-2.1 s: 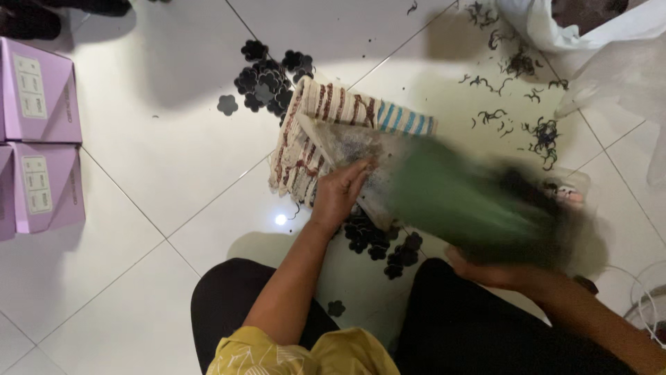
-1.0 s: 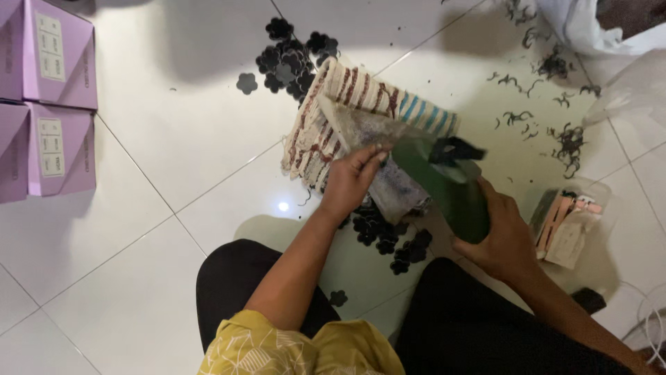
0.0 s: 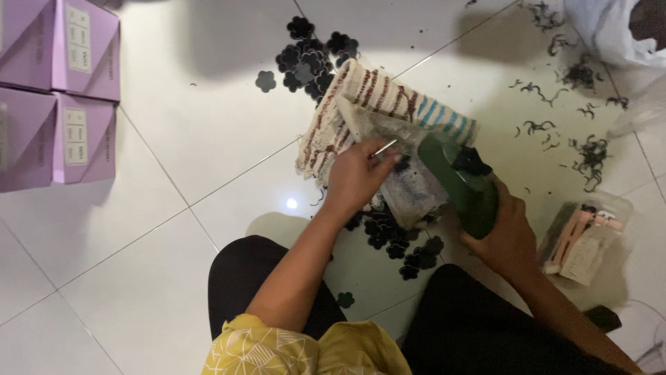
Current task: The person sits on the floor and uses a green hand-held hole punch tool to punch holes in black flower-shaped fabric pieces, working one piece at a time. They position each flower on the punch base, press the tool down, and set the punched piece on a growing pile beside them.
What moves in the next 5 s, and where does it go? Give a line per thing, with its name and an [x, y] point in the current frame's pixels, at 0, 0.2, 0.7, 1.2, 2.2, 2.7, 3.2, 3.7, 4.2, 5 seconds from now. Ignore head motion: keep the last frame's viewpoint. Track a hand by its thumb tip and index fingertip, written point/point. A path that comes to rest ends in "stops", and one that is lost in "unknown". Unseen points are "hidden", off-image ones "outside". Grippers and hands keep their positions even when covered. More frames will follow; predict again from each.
green shoe-shaped punching tool: [461, 182] [464, 184] [466, 184] [461, 184] [455, 184] [455, 184] [460, 178] [436, 183] [454, 180] [458, 192]
small metal hole punch rod: [385, 148] [371, 151] [260, 81] [372, 130] [376, 136] [380, 142] [390, 151] hidden hidden [396, 152]
black flower-shaped piece: [401, 162] [389, 199] hidden hidden hidden hidden hidden hidden hidden hidden
black flower-shaped piece: [265, 80] [265, 80] [266, 82] [303, 105] [388, 157] stops
left hand: [397, 167]/[394, 159] [384, 165]/[384, 155] [275, 85]/[262, 77] [375, 133]/[377, 126] [383, 141]/[383, 144] [387, 146]/[392, 136] [390, 159]/[395, 149] [389, 167]/[386, 162] [395, 164]/[397, 152] [391, 160]/[396, 145]
right hand: [460, 234]/[497, 178] [461, 234]/[500, 177] [463, 236]/[504, 181] [456, 233]/[497, 180] [452, 233]/[492, 180] [452, 233]/[492, 181] [464, 238]/[501, 177] [451, 247]/[480, 195] [458, 235]/[490, 180] [458, 247]/[495, 191]

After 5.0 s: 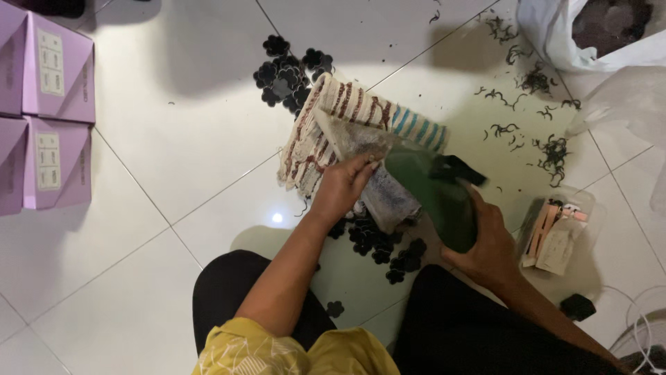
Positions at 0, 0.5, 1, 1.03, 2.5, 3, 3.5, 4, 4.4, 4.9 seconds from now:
green shoe-shaped punching tool: [437, 195] [424, 194] [431, 184] [430, 185] [428, 176] [428, 176] [423, 175] stops
small metal hole punch rod: [376, 160] [332, 135] [359, 152] [354, 148] [377, 211] [352, 220] [332, 160] [346, 161] [350, 165] [350, 165]
black flower-shaped piece: [368, 165] [368, 165] [372, 160] [371, 158] [408, 216] [372, 232] [365, 183] stops
left hand: [371, 168]/[375, 154] [331, 142]/[341, 136] [366, 163]/[361, 158] [366, 160]/[362, 157] [396, 225]/[393, 210] [369, 234]/[365, 219] [334, 161]/[342, 155] [348, 165]/[351, 154] stops
right hand: [441, 249]/[471, 193] [436, 248]/[457, 190] [436, 233]/[466, 177] [436, 234]/[466, 178] [413, 227]/[415, 221] [423, 220]/[420, 223] [441, 209]/[442, 211] [451, 191]/[452, 185] stops

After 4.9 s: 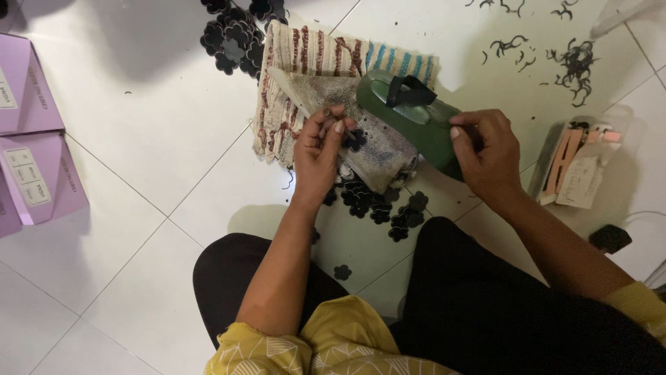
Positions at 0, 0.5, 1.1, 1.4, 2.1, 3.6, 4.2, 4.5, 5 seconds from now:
green shoe-shaped punching tool: [414, 120] [414, 121] [418, 117] [633, 164] [614, 202] [430, 130] [434, 140] [445, 148] [447, 139]
small metal hole punch rod: [338, 121] [343, 125] [366, 124] [374, 128] [371, 130] [350, 157] [220, 189] [175, 201] [179, 194]
left hand: [339, 126]/[340, 110] [346, 132]/[349, 115] [363, 141]/[367, 125] [368, 141]/[371, 126] [368, 145]/[370, 129] [367, 172]/[373, 152] [188, 178]/[179, 155] [176, 199]/[162, 180] [181, 195]/[167, 179]
right hand: [457, 131]/[457, 123] [457, 132]/[457, 125] [437, 174]/[458, 97] [509, 197]/[542, 122] [466, 204]/[483, 151] [443, 180]/[467, 113] [445, 189]/[475, 124] [453, 196]/[489, 134] [455, 194]/[490, 126]

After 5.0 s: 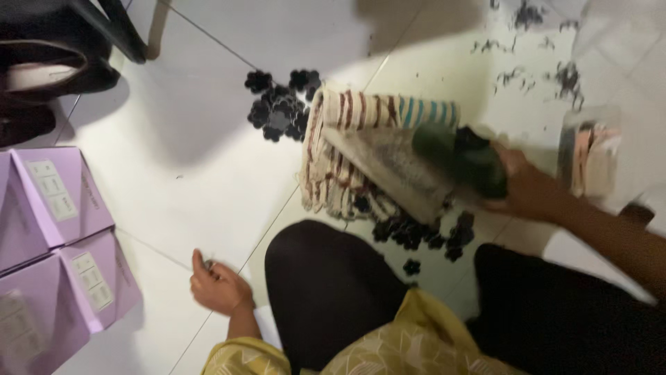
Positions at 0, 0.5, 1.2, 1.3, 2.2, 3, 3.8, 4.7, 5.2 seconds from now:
green shoe-shaped punching tool: [463, 159] [461, 136] [456, 122] [458, 122] [451, 126] [442, 124] [437, 123] [437, 125] [633, 176]
small metal hole punch rod: [209, 266] [214, 249] [260, 133] [267, 112] [270, 105] [361, 138] [361, 130] [379, 147] [393, 152]
black flower-shaped piece: hidden hidden hidden hidden [280, 108] [383, 155] [378, 161] stops
left hand: [212, 266]/[195, 253] [215, 250]/[199, 237] [270, 125]/[263, 121] [284, 104]/[275, 102] [289, 102]/[278, 97] [375, 153]/[371, 142] [371, 130]/[377, 112] [385, 157]/[392, 147] [391, 159]/[400, 145]
right hand: [480, 207]/[493, 141] [473, 195]/[474, 123] [449, 181]/[491, 129] [446, 181]/[488, 131] [439, 188]/[484, 133] [435, 185]/[477, 133] [430, 185]/[472, 131] [429, 184]/[475, 133] [500, 229]/[543, 162]

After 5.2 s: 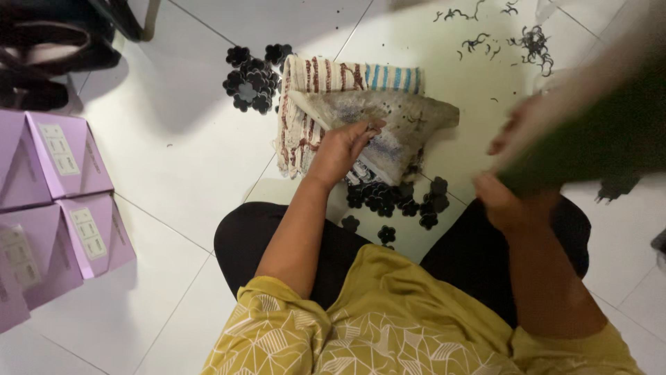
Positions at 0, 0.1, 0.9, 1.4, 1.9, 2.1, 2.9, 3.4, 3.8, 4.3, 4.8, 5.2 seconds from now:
green shoe-shaped punching tool: [593, 125] [583, 190] [410, 153] [443, 148] [402, 163] [403, 159] [426, 137] [424, 135] [419, 134] [411, 133] stops
small metal hole punch rod: [373, 127] [376, 127] [378, 127] [380, 127] [353, 116] [352, 118] [351, 123] [254, 106] [250, 110] [278, 103] [328, 113] [348, 111]
black flower-shaped piece: [358, 136] [358, 136] [358, 136] [358, 136] [358, 136] [358, 136] [370, 133] [390, 222] stops
black flower-shaped piece: hidden hidden hidden hidden hidden hidden hidden hidden [261, 107] [300, 102] [361, 136] [361, 136]
left hand: [371, 134]/[380, 120] [372, 137]/[377, 125] [371, 137]/[370, 132] [375, 135]/[375, 127] [361, 123]/[367, 115] [332, 105]/[347, 108] [364, 131]/[361, 126] [275, 110]/[260, 107] [275, 109]/[253, 105] [294, 107]/[288, 102] [336, 116]/[339, 113] [353, 113]/[359, 103]
right hand: [469, 189]/[511, 123] [440, 200]/[483, 135] [412, 209]/[444, 155] [423, 205]/[463, 151] [412, 215]/[436, 151] [411, 216]/[435, 155] [423, 193]/[455, 137] [421, 188]/[459, 134] [418, 190]/[454, 134] [408, 190]/[444, 131] stops

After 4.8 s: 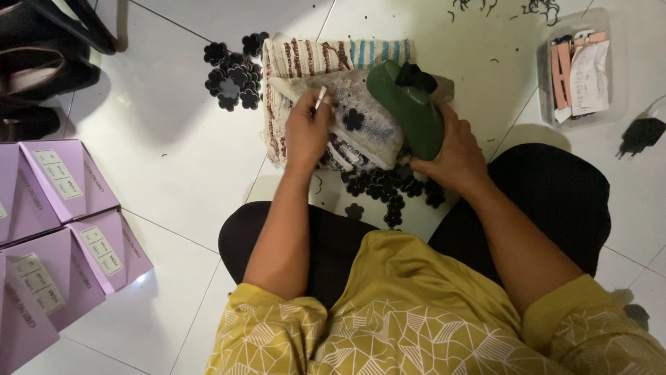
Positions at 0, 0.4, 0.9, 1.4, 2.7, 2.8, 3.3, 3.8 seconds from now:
green shoe-shaped punching tool: [407, 106] [407, 107] [406, 107] [406, 107] [602, 126] [593, 165] [592, 176] [428, 116]
small metal hole punch rod: [321, 98] [341, 93] [340, 92] [347, 97] [371, 107] [372, 107] [369, 108] [356, 99]
left hand: [329, 100]/[332, 96] [346, 95]/[351, 83] [348, 98]/[351, 80] [355, 102]/[357, 83] [367, 120]/[372, 104] [369, 119]/[373, 103] [367, 117]/[370, 102] [362, 107]/[366, 92]
right hand: [413, 169]/[443, 101] [413, 167]/[443, 101] [413, 168]/[441, 102] [412, 168]/[441, 101] [443, 185]/[473, 136] [441, 184]/[473, 135] [443, 193]/[474, 140] [432, 183]/[466, 114]

